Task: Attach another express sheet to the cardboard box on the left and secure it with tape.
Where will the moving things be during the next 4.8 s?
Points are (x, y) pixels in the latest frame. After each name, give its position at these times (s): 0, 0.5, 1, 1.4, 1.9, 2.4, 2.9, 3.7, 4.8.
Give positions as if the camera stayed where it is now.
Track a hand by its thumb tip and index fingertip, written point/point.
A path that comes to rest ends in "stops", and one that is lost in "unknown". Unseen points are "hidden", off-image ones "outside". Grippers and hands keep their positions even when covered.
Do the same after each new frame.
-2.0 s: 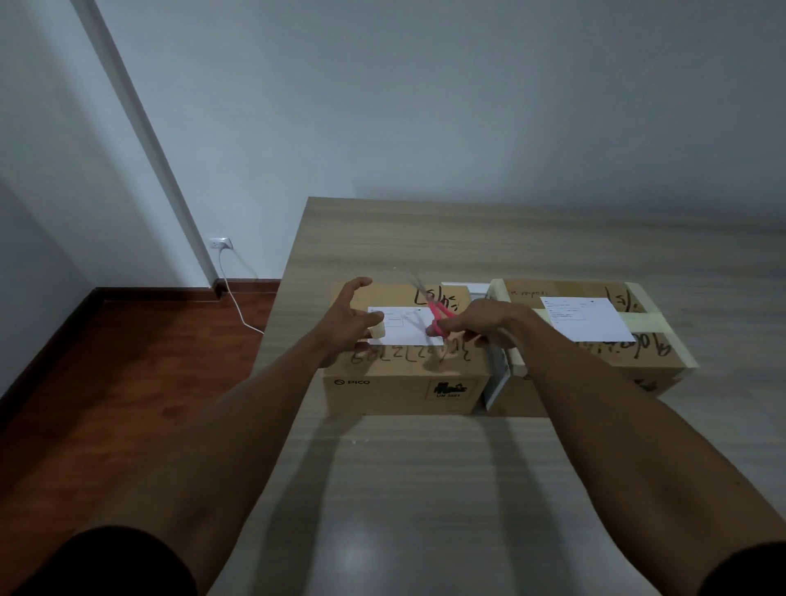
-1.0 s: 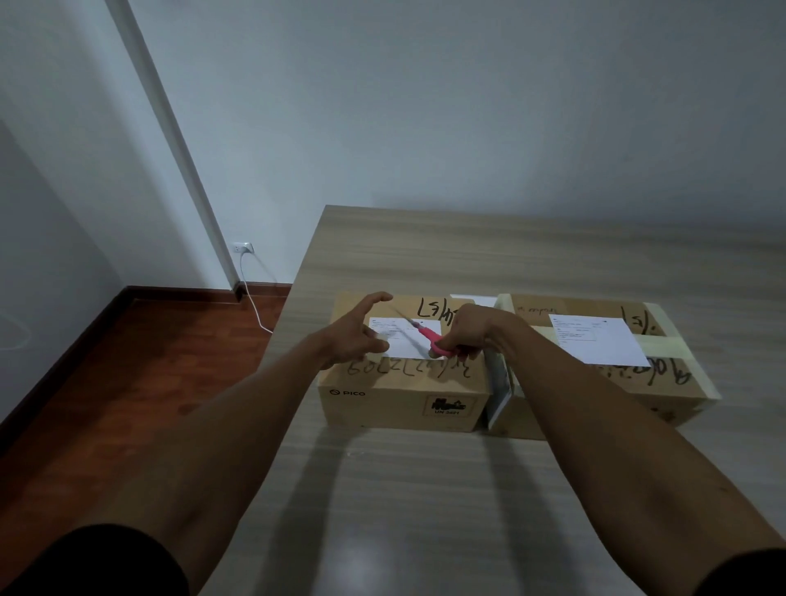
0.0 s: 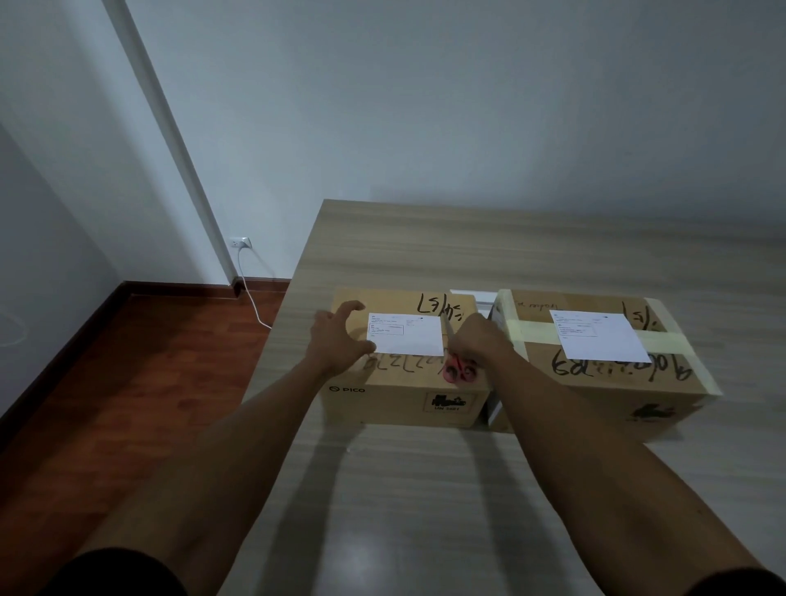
short piece of clear tape: hidden (377, 275) (381, 278) (383, 282) (392, 294) (393, 296) (381, 331) (370, 348) (371, 354)
left hand: (376, 350)/(365, 309) (373, 296)/(383, 280) (375, 290)/(384, 283) (379, 285)/(387, 277) (373, 336)/(354, 292) (387, 291)/(381, 306) (378, 324)/(373, 332) (366, 342)/(365, 349) (367, 351)/(342, 349)
right hand: (455, 346)/(459, 353) (393, 298)/(394, 267) (387, 290)/(396, 268) (390, 290)/(397, 274) (395, 293)/(404, 278) (399, 298)/(404, 280) (388, 333)/(398, 318) (378, 352)/(397, 332) (378, 355)/(395, 328)

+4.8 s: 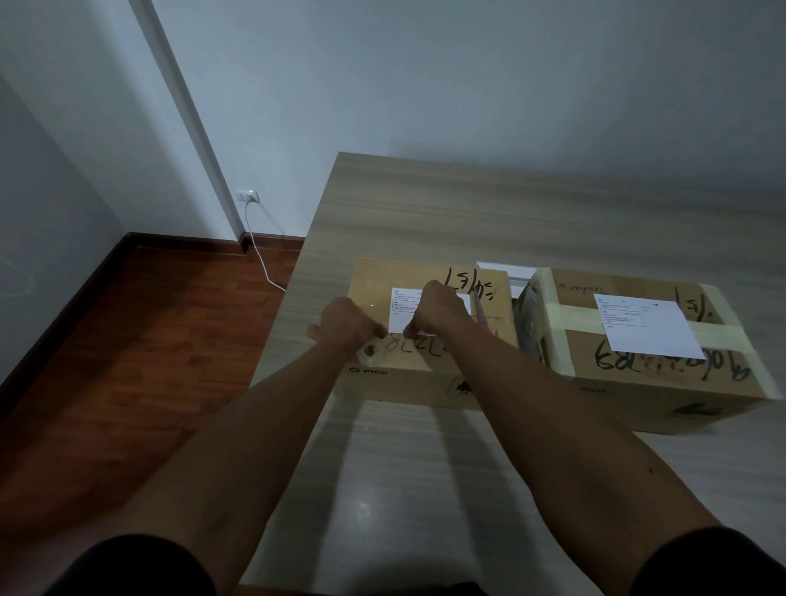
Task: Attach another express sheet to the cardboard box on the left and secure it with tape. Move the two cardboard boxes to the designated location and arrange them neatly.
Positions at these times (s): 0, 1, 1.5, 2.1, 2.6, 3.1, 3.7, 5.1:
pink-handled scissors: (483, 320) (481, 338) (500, 373) (567, 478) (548, 494) (546, 492) (543, 517) (543, 517)
small roll of clear tape: (370, 350) (372, 352) (440, 379) (508, 463) (506, 482) stops
plain cardboard box with white label: (426, 335) (426, 335) (426, 335) (426, 335) (426, 335) (426, 335) (426, 335) (427, 306)
left hand: (391, 331)/(363, 328) (386, 370)/(377, 336) (447, 395)/(440, 357) (513, 476)/(501, 431) (512, 502)/(501, 467) (518, 493)/(499, 452) (434, 399)/(409, 367) (352, 290)/(341, 294)
right hand: (404, 337)/(423, 308) (482, 337)/(485, 338) (491, 360)/(494, 368) (550, 473)/(557, 472) (543, 490)/(549, 488) (538, 466)/(541, 468) (514, 385)/(527, 370) (498, 299)/(513, 305)

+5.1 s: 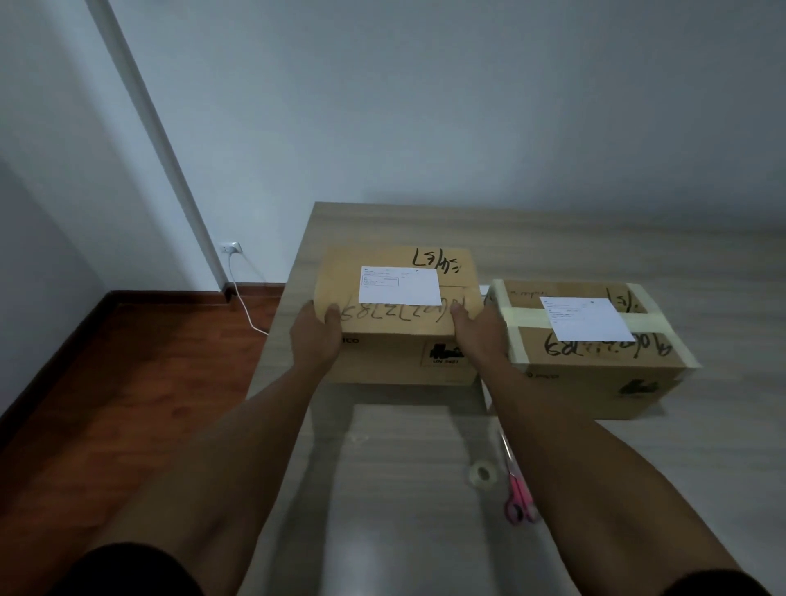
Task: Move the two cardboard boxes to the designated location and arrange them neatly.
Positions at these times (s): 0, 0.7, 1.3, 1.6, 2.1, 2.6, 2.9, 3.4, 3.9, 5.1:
plain cardboard box with white label: (398, 313) (337, 286) (108, 457) outside hidden hidden hidden hidden hidden hidden
left hand: (332, 303)/(323, 309) (247, 282)/(242, 294) outside unknown
right hand: (456, 301)/(471, 307) (404, 256)/(420, 267) (190, 372)/(229, 357) outside unknown

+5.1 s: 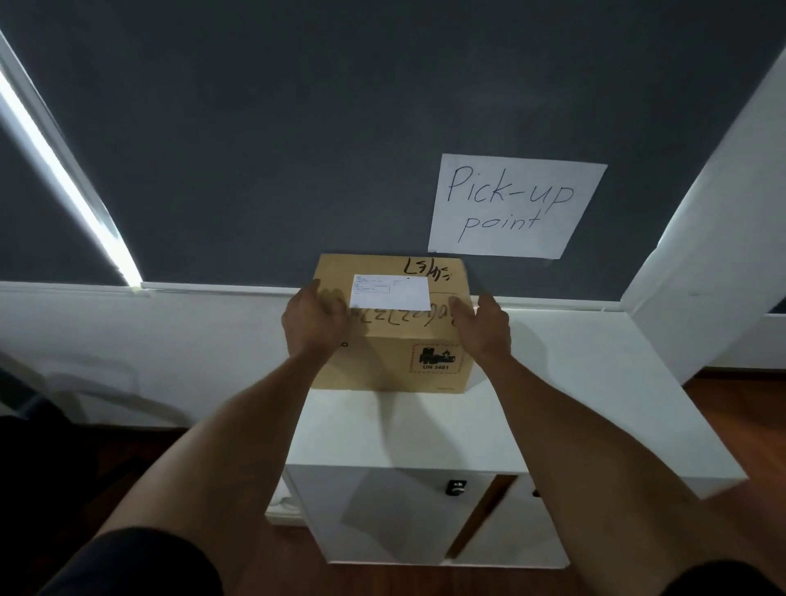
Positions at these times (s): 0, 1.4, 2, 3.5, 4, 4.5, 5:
left hand: (334, 294)/(319, 287) outside unknown
right hand: (455, 296)/(471, 298) outside unknown

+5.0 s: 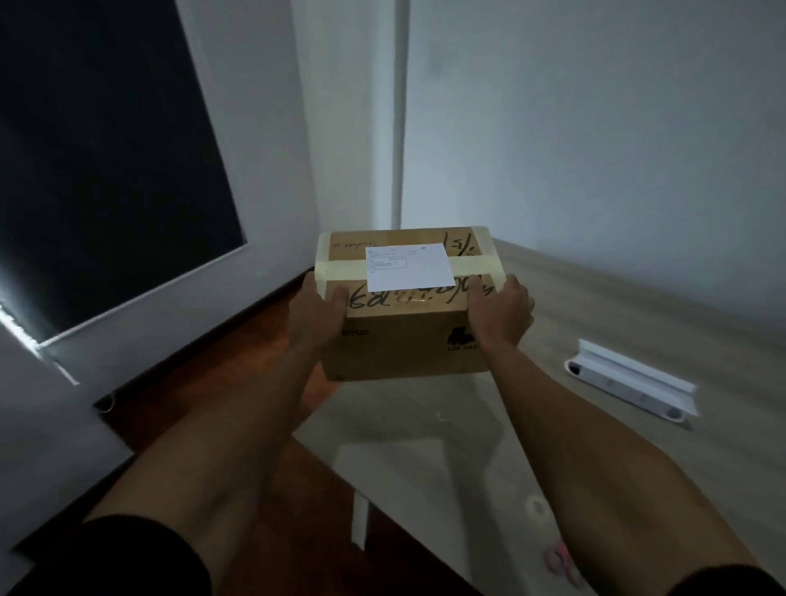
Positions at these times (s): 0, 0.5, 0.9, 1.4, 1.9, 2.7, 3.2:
cardboard box with pale tape strips and white label: (409, 302) (17, 360) outside outside outside outside outside
left hand: (341, 283)/(327, 278) outside outside unknown
right hand: (477, 276)/(501, 284) (118, 294)/(167, 294) outside outside outside outside outside

